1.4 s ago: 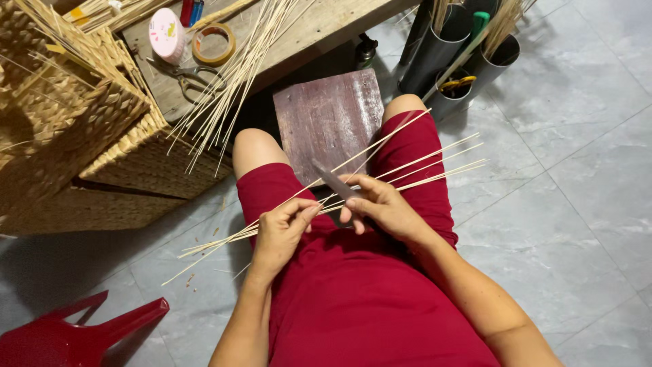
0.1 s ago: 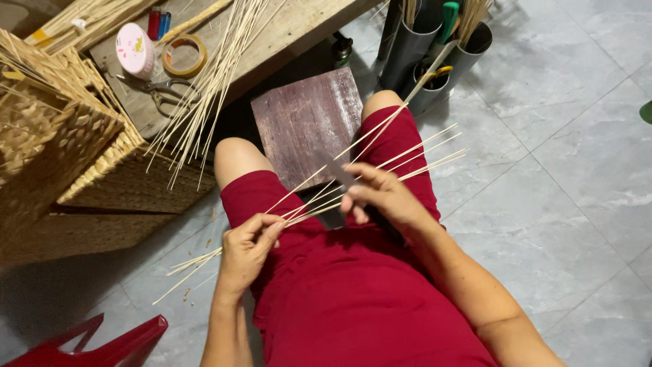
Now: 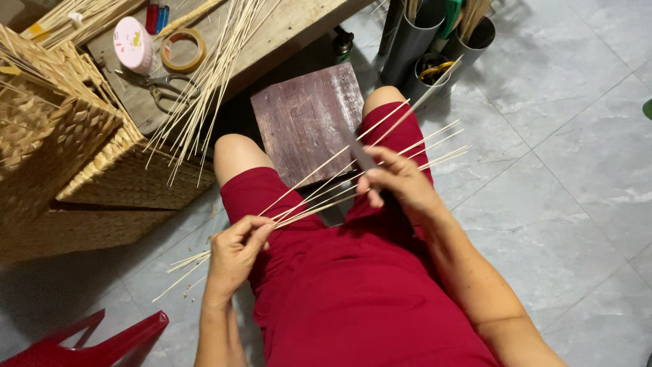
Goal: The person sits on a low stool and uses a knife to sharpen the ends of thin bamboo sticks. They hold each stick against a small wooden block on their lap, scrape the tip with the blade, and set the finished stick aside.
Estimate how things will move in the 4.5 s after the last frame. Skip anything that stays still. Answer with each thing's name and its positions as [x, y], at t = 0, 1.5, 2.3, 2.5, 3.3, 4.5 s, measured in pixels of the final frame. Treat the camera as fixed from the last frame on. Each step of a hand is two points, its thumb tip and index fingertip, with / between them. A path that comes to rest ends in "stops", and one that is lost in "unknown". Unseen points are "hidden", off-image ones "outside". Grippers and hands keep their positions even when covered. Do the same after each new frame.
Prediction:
knife with black handle: [377, 178] [392, 160] [394, 165] [426, 145] [410, 141] [429, 77]
thin bamboo stick: [324, 186] [302, 198] [296, 208] [286, 203] [277, 178] hidden
left hand: [269, 227]/[272, 226] [246, 236]/[253, 230] [272, 222]/[277, 216] [263, 220]/[268, 214] [272, 181]/[276, 178] outside
right hand: [372, 174]/[362, 153] [387, 152]/[377, 129] [393, 153]/[385, 131] [422, 134]/[420, 107] [400, 128]/[392, 104] [413, 48]/[404, 42]

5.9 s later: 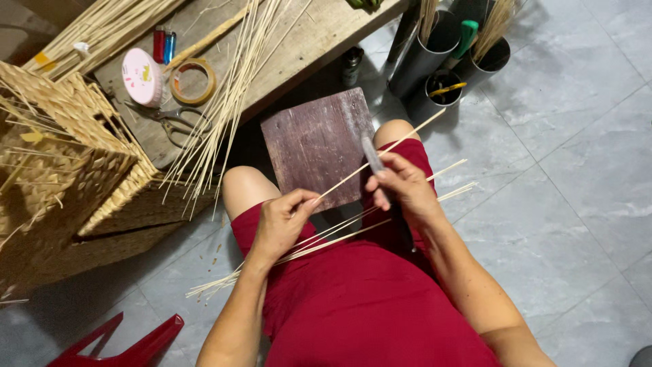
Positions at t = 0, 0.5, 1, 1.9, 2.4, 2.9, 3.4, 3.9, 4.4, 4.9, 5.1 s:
knife with black handle: [388, 192] [426, 189] [375, 193] [371, 191] [443, 159] [388, 181] [413, 179] [387, 183] [395, 187] [380, 186] [401, 163]
thin bamboo stick: [322, 197] [294, 193] [314, 196] [311, 195] [287, 197] [318, 195] [294, 191] [313, 195] [303, 182] [357, 153] [347, 163]
left hand: [316, 200]/[317, 198] [286, 205]/[290, 201] [308, 203]/[311, 200] [302, 203]/[305, 202] [278, 207]/[284, 205] [307, 203]/[311, 202] [286, 200]/[288, 199] [299, 205]/[303, 204] [297, 188]/[304, 182] [311, 189]/[315, 187] [298, 198]/[303, 197]
right hand: [378, 168]/[370, 154] [419, 158]/[414, 136] [365, 177]/[354, 160] [360, 175]/[350, 158] [434, 135]/[433, 113] [381, 162]/[372, 148] [403, 154]/[397, 133] [379, 162]/[370, 148] [387, 167]/[378, 142] [366, 159]/[357, 139] [391, 141]/[384, 123]

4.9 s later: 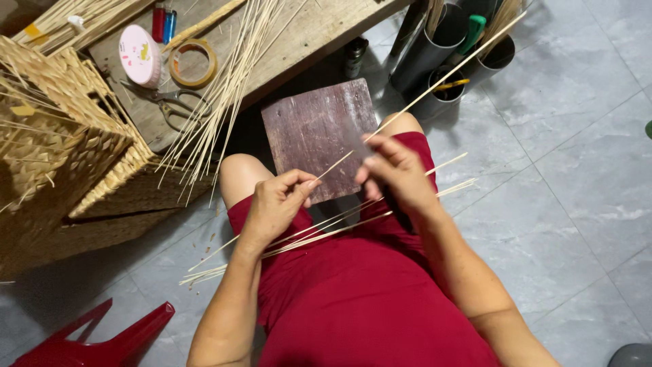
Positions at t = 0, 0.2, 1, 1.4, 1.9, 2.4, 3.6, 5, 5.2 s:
knife with black handle: [381, 183] [402, 161] [379, 177] [369, 174] [357, 181] [359, 176] [359, 181] [432, 149] [372, 186]
thin bamboo stick: [357, 149] [344, 161] [325, 157] [344, 151] [332, 158] [330, 159] [327, 162] [291, 189] [238, 217]
left hand: [312, 184]/[315, 182] [298, 192]/[303, 192] [315, 171]/[322, 166] [320, 173]/[327, 166] [316, 174]/[319, 169] [315, 176]/[315, 168] [303, 186]/[307, 182] [287, 194]/[292, 192] [304, 184]/[307, 177]
right hand: [368, 156]/[360, 135] [394, 139]/[387, 121] [373, 154]/[362, 134] [359, 157]/[347, 134] [348, 171]/[338, 143] [351, 163]/[343, 139] [351, 169]/[339, 138] [426, 131]/[423, 103] [369, 172]/[359, 141]

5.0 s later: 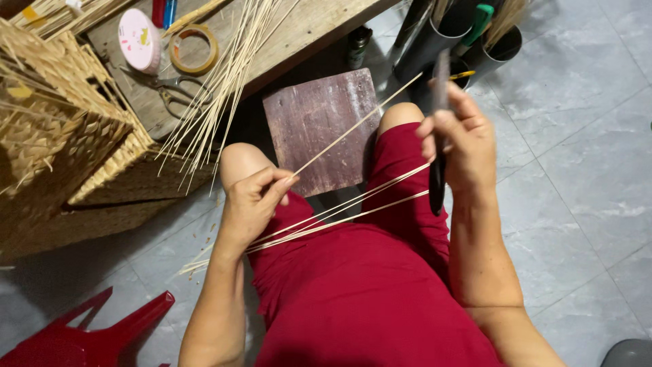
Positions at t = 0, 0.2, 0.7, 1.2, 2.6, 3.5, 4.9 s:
knife with black handle: [439, 135] [378, 171] [390, 148] [356, 185] [361, 132] [355, 149] [356, 162]
thin bamboo stick: [295, 174] [242, 200] [339, 165] [251, 134] [331, 122] [328, 136] [318, 139]
left hand: [292, 179]/[296, 178] [309, 168]/[312, 161] [364, 218]/[361, 209] [273, 127]/[282, 104] [298, 160]/[310, 145] [304, 164]/[316, 172] [299, 170]/[305, 168]
right hand: [433, 116]/[431, 88] [375, 157]/[365, 126] [392, 121]/[382, 101] [345, 162]/[328, 146] [355, 121]/[345, 83] [352, 139]/[341, 111] [350, 149]/[358, 94]

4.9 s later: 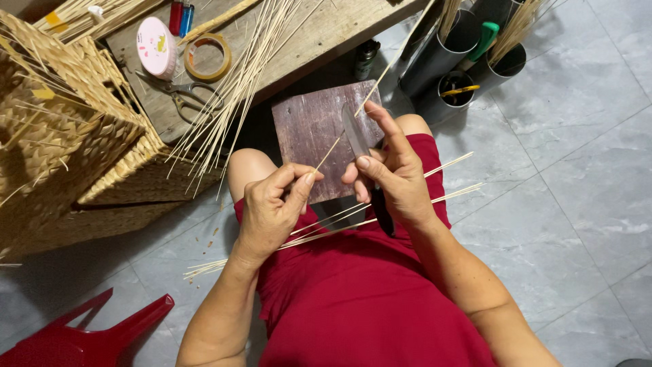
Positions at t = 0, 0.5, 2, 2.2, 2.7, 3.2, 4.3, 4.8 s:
knife with black handle: [368, 171] [420, 139] [415, 153] [397, 164] [387, 167] [439, 142] [412, 158] [382, 177]
thin bamboo stick: [332, 148] [333, 150] [316, 187] [329, 183] [300, 196] [283, 206] [286, 215] [298, 194]
left hand: [312, 177]/[318, 176] [306, 180]/[312, 181] [292, 201]/[296, 196] [309, 199]/[314, 187] [336, 170]/[341, 169] [322, 179]/[326, 176] [326, 183]/[331, 181] [322, 175]/[328, 172]
right hand: [362, 158]/[371, 106] [420, 117]/[436, 75] [412, 136]/[405, 114] [392, 150]/[385, 127] [383, 151]/[373, 131] [432, 124]/[434, 96] [408, 140]/[410, 104] [379, 164]/[374, 124]

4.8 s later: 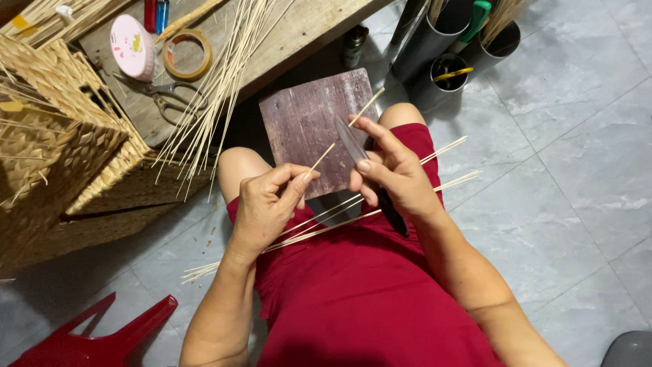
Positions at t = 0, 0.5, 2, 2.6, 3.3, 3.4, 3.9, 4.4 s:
knife with black handle: [371, 175] [373, 168] [374, 167] [369, 173] [374, 222] [381, 237] [369, 248] [430, 153]
thin bamboo stick: [284, 198] [285, 200] [286, 201] [288, 205] [281, 209] [283, 207] [290, 166] [298, 173]
left hand: [308, 177]/[315, 173] [309, 179]/[315, 175] [310, 179]/[319, 176] [311, 169]/[319, 168] [286, 148]/[298, 150] [287, 144]/[299, 146] [293, 90]/[304, 93] [316, 133]/[324, 133]
right hand: [367, 162]/[360, 120] [368, 154]/[363, 113] [369, 149]/[367, 109] [365, 162]/[357, 125] [362, 227]/[335, 217] [366, 239]/[338, 233] [362, 251]/[334, 252] [424, 142]/[419, 104]

